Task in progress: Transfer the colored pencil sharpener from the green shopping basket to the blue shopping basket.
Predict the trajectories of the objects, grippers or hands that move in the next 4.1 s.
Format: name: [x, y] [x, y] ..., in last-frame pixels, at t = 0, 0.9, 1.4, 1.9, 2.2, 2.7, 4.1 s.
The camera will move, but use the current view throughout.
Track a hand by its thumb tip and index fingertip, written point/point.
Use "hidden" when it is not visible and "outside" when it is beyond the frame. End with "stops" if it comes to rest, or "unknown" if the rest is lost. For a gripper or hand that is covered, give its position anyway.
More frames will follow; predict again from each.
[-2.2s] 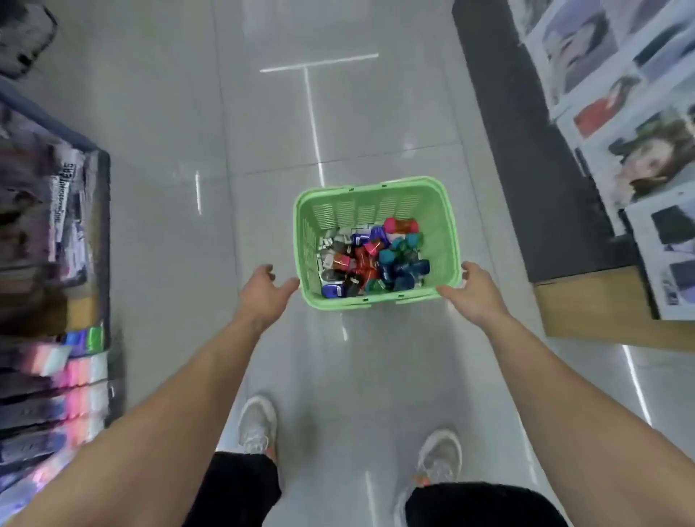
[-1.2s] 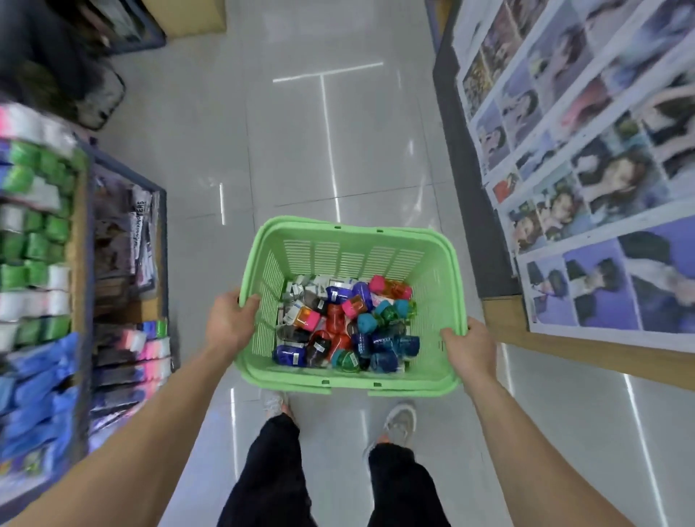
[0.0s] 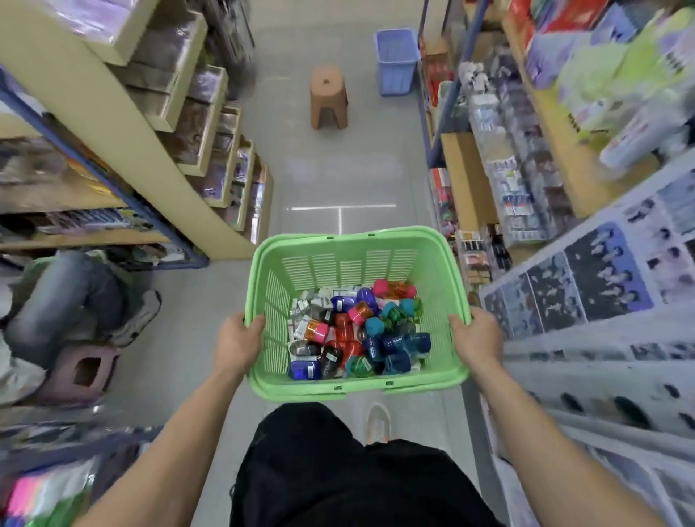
green shopping basket: [357, 314] [337, 32] outside outside outside outside [403, 88]
left hand: [260, 315]/[265, 328] [282, 38]/[283, 45] outside outside outside outside [402, 77]/[403, 77]
right hand: [453, 314]/[450, 321] [392, 43]/[392, 50] outside outside outside outside [403, 108]/[402, 112]

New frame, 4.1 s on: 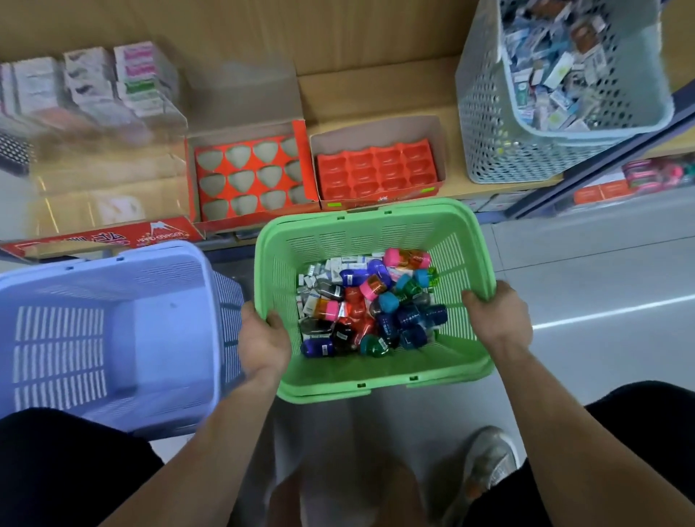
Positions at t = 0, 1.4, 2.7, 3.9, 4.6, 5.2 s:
green shopping basket: [374, 301] [379, 327] stops
smoky black sharpener: [329, 290] [340, 285] [179, 336] stops
teal sharpener: [388, 302] [378, 290] [198, 333] stops
purple sharpener: [354, 277] hidden hidden hidden hidden [349, 311]
purple and pink sharpeners: [376, 277] [376, 277] [376, 277] [376, 277] [373, 302] [371, 316]
left hand: [269, 311]/[255, 305] [350, 292]/[349, 275] [136, 325]/[133, 318] [370, 314]/[363, 304] [361, 315]/[343, 271] [358, 303]/[356, 286]
right hand: [469, 293]/[483, 296] [362, 299]/[378, 292] [131, 331]/[139, 309] [361, 288]/[370, 270] [375, 305]/[382, 270] [359, 333]/[363, 296]

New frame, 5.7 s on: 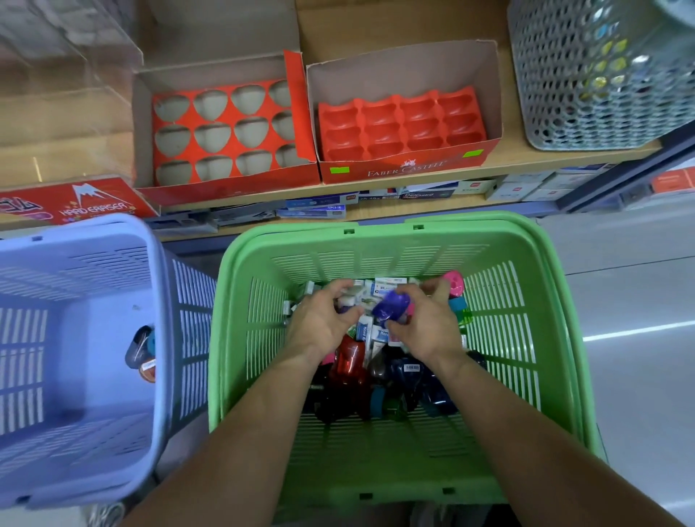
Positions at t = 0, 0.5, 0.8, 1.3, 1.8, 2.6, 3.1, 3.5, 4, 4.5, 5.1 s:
purple sharpener: [349, 305] [340, 282] [116, 290] [115, 372] [103, 396] stops
purple and pink sharpeners: [393, 308] [391, 292] [244, 274] [147, 305] [91, 324] stops
red sharpener: [349, 359] [349, 359] [349, 359] [349, 359] [349, 359] [362, 353] [378, 363] [360, 318] [182, 329] [141, 376] [152, 361]
pink and orange sharpener: [452, 284] [452, 284] [452, 284] [452, 284] [439, 291] [421, 302] [424, 319] [406, 301] [221, 301] [127, 333] [156, 334]
left hand: [364, 306]/[354, 280] [370, 301]/[368, 297] [95, 335]/[81, 330] [39, 388]/[25, 377] [150, 335]/[152, 326] [368, 374]/[366, 342] [388, 381]/[381, 348] [377, 345]/[362, 323] [122, 375]/[105, 357] [81, 405]/[66, 377] [214, 353]/[217, 308]
right hand: [386, 326]/[397, 291] [378, 307]/[395, 312] [166, 327]/[190, 309] [113, 362]/[121, 327] [276, 288]/[281, 257] [411, 314]/[426, 298] [408, 327]/[424, 316] [382, 306]/[401, 304] [151, 318]/[192, 327] [99, 371]/[115, 328] [313, 299]/[316, 280]

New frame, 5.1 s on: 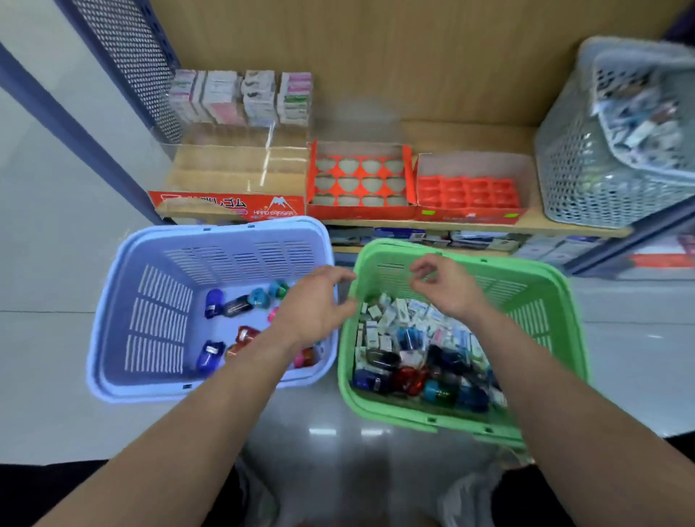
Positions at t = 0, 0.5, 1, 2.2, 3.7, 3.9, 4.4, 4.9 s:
pink and orange sharpener: [273, 305] [289, 308] stops
dark blue sharpeners: [447, 359] [438, 350] [429, 343] [451, 364] [267, 339] stops
left hand: [352, 301]/[353, 277] [379, 311]/[381, 286] [383, 306]/[379, 293] [455, 368]/[449, 336] [243, 327]/[231, 308] [307, 303]/[306, 292] [421, 368]/[421, 342] [417, 382]/[422, 365]
right hand: [410, 283]/[410, 274] [376, 340]/[374, 302] [417, 342]/[427, 324] [473, 366]/[482, 340] [262, 318]/[264, 293] [351, 276]/[350, 255] [449, 374]/[454, 343] [443, 381]/[439, 357]

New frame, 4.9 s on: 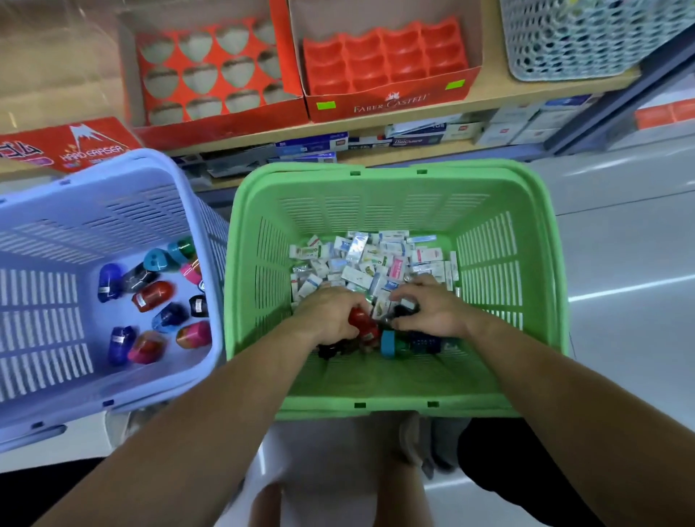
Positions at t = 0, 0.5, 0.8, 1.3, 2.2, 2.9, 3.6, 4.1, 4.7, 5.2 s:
pair of red sharpeners: [364, 325] [349, 302] [348, 281] [327, 292] [329, 286] [283, 243] [109, 323] [138, 321] stops
pair of black sharpeners: [403, 310] [394, 311] [400, 282] [380, 272] [382, 271] [377, 246] [175, 302] [178, 295] [181, 286] [181, 286]
green sharpener with teal cap: [395, 343] [388, 322] [384, 309] [371, 309] stops
left hand: [360, 333]/[366, 310] [349, 293]/[347, 277] [351, 270]/[350, 252] [328, 283]/[332, 266] [330, 277]/[330, 259] [281, 236]/[283, 210] [98, 322]/[98, 304] [211, 275]/[214, 249] [279, 293]/[283, 271] [278, 288]/[283, 274]
right hand: [390, 327]/[387, 295] [379, 343]/[391, 309] [397, 300]/[404, 283] [393, 330]/[376, 280] [388, 282]/[388, 264] [369, 264]/[373, 254] [148, 318]/[153, 283] [297, 231]/[294, 201] [314, 356]/[314, 321] [316, 349]/[317, 335]

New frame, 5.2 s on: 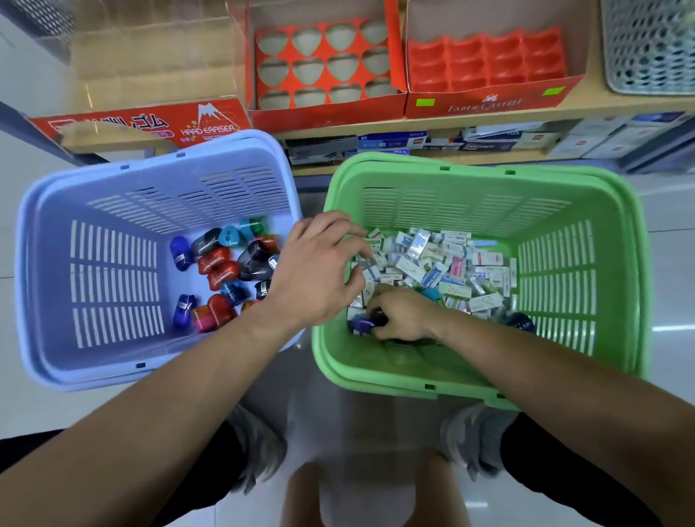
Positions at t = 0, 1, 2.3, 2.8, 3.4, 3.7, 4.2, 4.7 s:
blue-purple sharpener: [365, 322] [474, 265] hidden [241, 288] stops
smoky black sharpener: hidden [421, 297] [206, 249] stops
green sharpener with teal cap: [437, 301] [437, 301] [437, 301] [459, 294] hidden hidden hidden hidden
dark blue sharpener: [475, 339] [475, 339] [475, 339] [475, 339] [482, 329] [471, 319] [416, 280] [415, 271]
dark teal sharpener: [520, 323] [520, 323] [520, 323] [520, 323] [520, 323] [520, 323] [505, 321] [488, 319]
left hand: [359, 268]/[364, 257] [438, 314]/[438, 302] [332, 228]/[336, 214] [463, 318]/[473, 283] [502, 348]/[490, 333] [481, 344]/[481, 319] [429, 296]/[426, 278] [431, 290]/[426, 271]
right hand: [373, 335]/[373, 323] [474, 271]/[473, 268] [430, 212]/[433, 182] [594, 279]/[632, 238] [593, 278]/[614, 250] [625, 264]/[672, 218] [489, 324]/[491, 298] [481, 297]/[475, 299]

